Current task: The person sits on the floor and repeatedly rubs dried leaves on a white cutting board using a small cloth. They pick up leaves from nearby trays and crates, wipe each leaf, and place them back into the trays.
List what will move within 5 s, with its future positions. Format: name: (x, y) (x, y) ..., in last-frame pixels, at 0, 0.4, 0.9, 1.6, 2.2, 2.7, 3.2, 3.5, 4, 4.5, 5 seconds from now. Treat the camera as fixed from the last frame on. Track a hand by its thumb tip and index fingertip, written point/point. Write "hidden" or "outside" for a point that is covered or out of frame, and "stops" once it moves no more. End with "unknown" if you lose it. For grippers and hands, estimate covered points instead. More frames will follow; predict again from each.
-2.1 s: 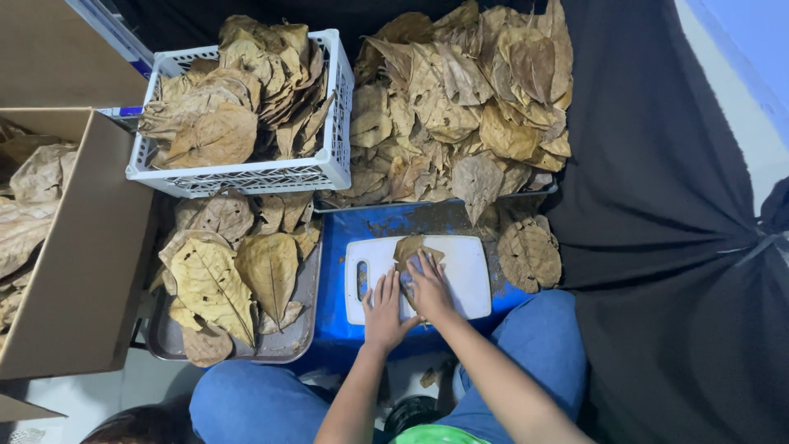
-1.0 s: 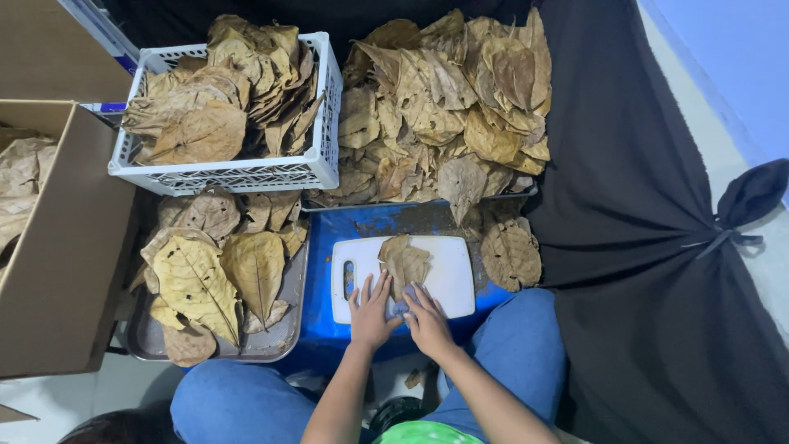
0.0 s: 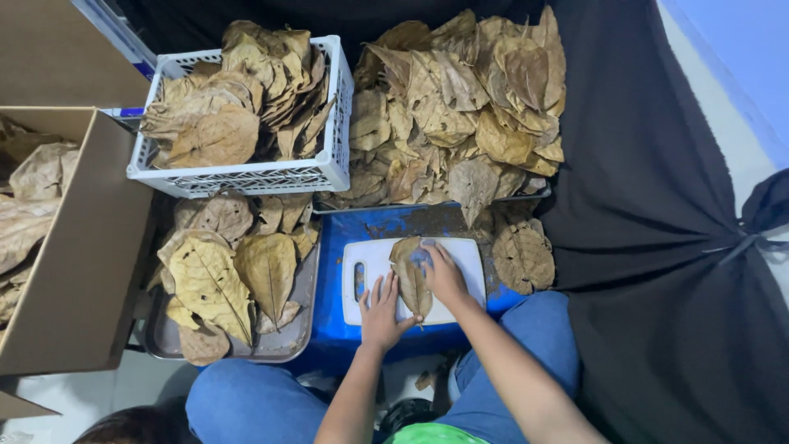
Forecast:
small blue-grey cloth: (422, 257) (425, 314) (419, 264) (458, 253) (458, 253) (456, 261) (415, 305) (415, 283) (414, 257) (419, 304) (416, 267)
torn brown dried leaf: (412, 274) (416, 270) (410, 276) (413, 278) (390, 259) (413, 281) (413, 278) (411, 286) (411, 292) (414, 279) (411, 288)
left hand: (424, 318)/(397, 277) (416, 322)/(398, 278) (424, 318)/(402, 278) (411, 307)/(378, 274) (399, 300)/(399, 287) (422, 312)/(420, 298) (405, 326)/(405, 269) (405, 319)/(397, 268) (420, 322)/(392, 269) (413, 320)/(389, 266) (408, 320)/(391, 264)
right hand: (422, 263)/(421, 244) (423, 322)/(420, 297) (421, 278)/(421, 250) (406, 286)/(391, 269) (411, 256)/(403, 246) (457, 273)/(451, 256) (415, 318)/(411, 294) (417, 299)/(416, 272) (420, 262)/(415, 243) (422, 318)/(419, 295) (421, 277)/(417, 254)

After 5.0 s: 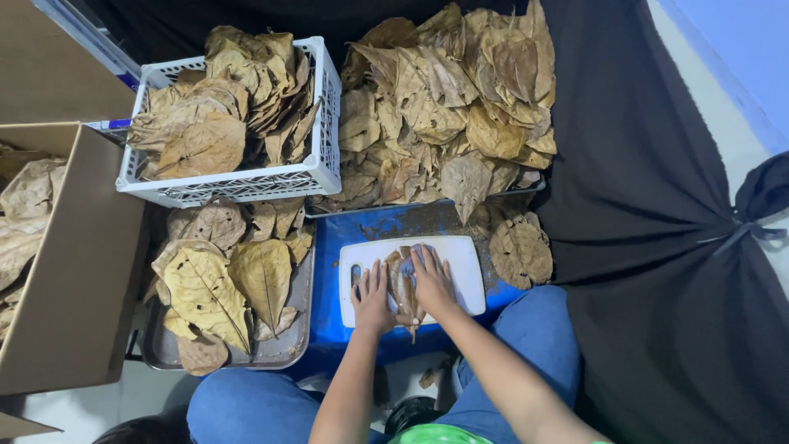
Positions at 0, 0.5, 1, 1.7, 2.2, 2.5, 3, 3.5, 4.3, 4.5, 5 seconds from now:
small blue-grey cloth: (411, 264) (408, 289) (397, 290) (395, 248) (410, 297) (396, 275) (392, 255) (406, 300) (386, 257) (396, 263) (402, 286)
right hand: (417, 274)/(412, 250) (418, 295)/(402, 282) (406, 292)/(397, 275) (403, 255)/(394, 243) (419, 305)/(404, 293) (403, 284)/(390, 272) (399, 261)/(389, 250) (410, 315)/(399, 301) (390, 263)/(384, 250) (403, 270)/(393, 258) (403, 312)/(396, 288)

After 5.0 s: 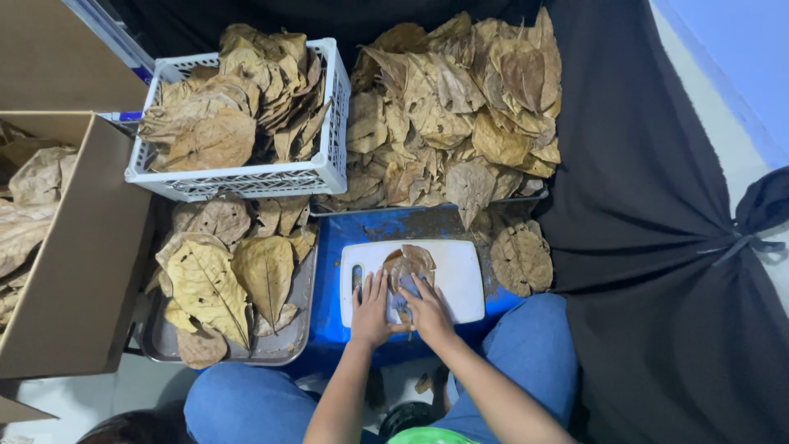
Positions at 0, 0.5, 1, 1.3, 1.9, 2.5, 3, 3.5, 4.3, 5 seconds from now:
small blue-grey cloth: (407, 289) (394, 254) (412, 294) (411, 291) (399, 252) (415, 308) (413, 265) (414, 276) (416, 258) (412, 306)
right hand: (407, 314)/(401, 290) (397, 265)/(388, 249) (418, 305)/(409, 291) (415, 302)/(408, 281) (404, 262)/(398, 243) (414, 320)/(409, 300) (417, 279)/(413, 258) (424, 287)/(412, 271) (418, 269)/(417, 249) (412, 319)/(409, 300)

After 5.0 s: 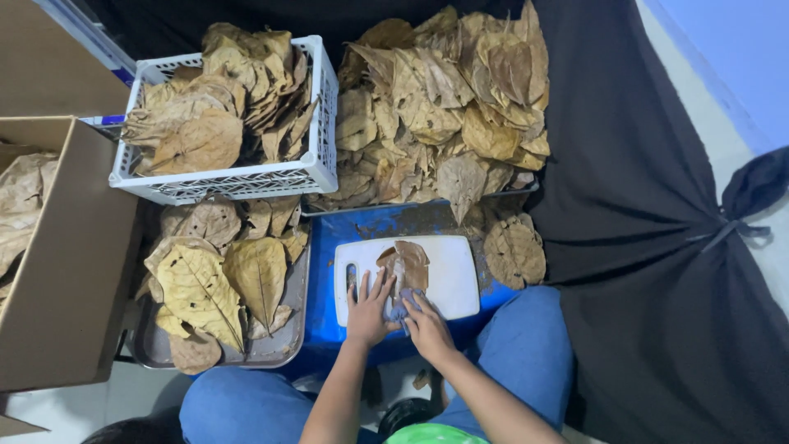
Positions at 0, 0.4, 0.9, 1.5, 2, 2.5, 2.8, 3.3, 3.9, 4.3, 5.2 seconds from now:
small blue-grey cloth: (406, 306) (398, 263) (389, 244) (394, 288) (377, 250) (408, 298) (410, 284) (408, 243) (453, 254) stops
torn brown dried leaf: (404, 273) (400, 278) (399, 282) (401, 271) (398, 276) (401, 270) (401, 270) (401, 276) (398, 272) (397, 275) (227, 270)
left hand: (401, 325)/(395, 275) (412, 324)/(384, 272) (412, 325)/(389, 275) (403, 320)/(382, 269) (413, 323)/(377, 269) (407, 322)/(388, 272) (408, 321)/(391, 271) (413, 321)/(397, 277) (405, 316)/(383, 272) (385, 302)/(379, 276) (403, 302)/(390, 271)
right hand: (407, 318)/(403, 300) (398, 277)/(396, 257) (396, 252)/(391, 237) (394, 296)/(392, 278) (385, 264)/(376, 245) (415, 308)/(406, 292) (412, 300)/(408, 274) (412, 255)/(408, 232) (417, 290)/(404, 273) (410, 318)/(388, 297) (248, 313)/(225, 296)

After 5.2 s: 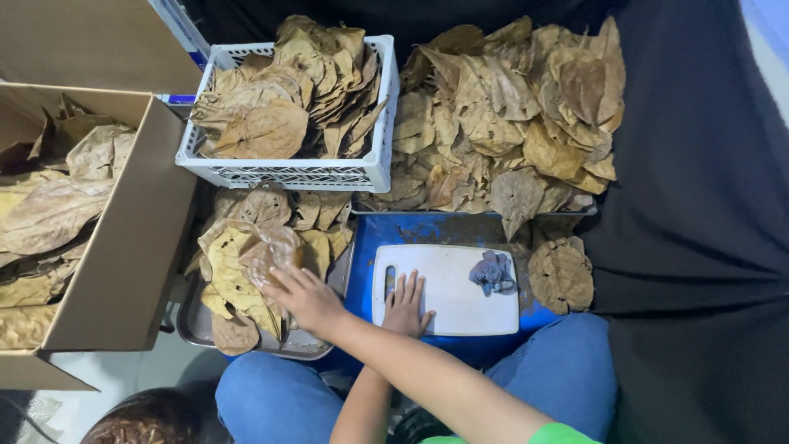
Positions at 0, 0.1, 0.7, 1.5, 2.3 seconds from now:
small dark brown dried leaf: (582, 88) (582, 88) (582, 88) (583, 77) (463, 251)
right hand: (283, 301)/(264, 282) (291, 309)/(264, 292) (553, 148)/(555, 122) (588, 138)/(575, 93) (476, 304)/(465, 276)

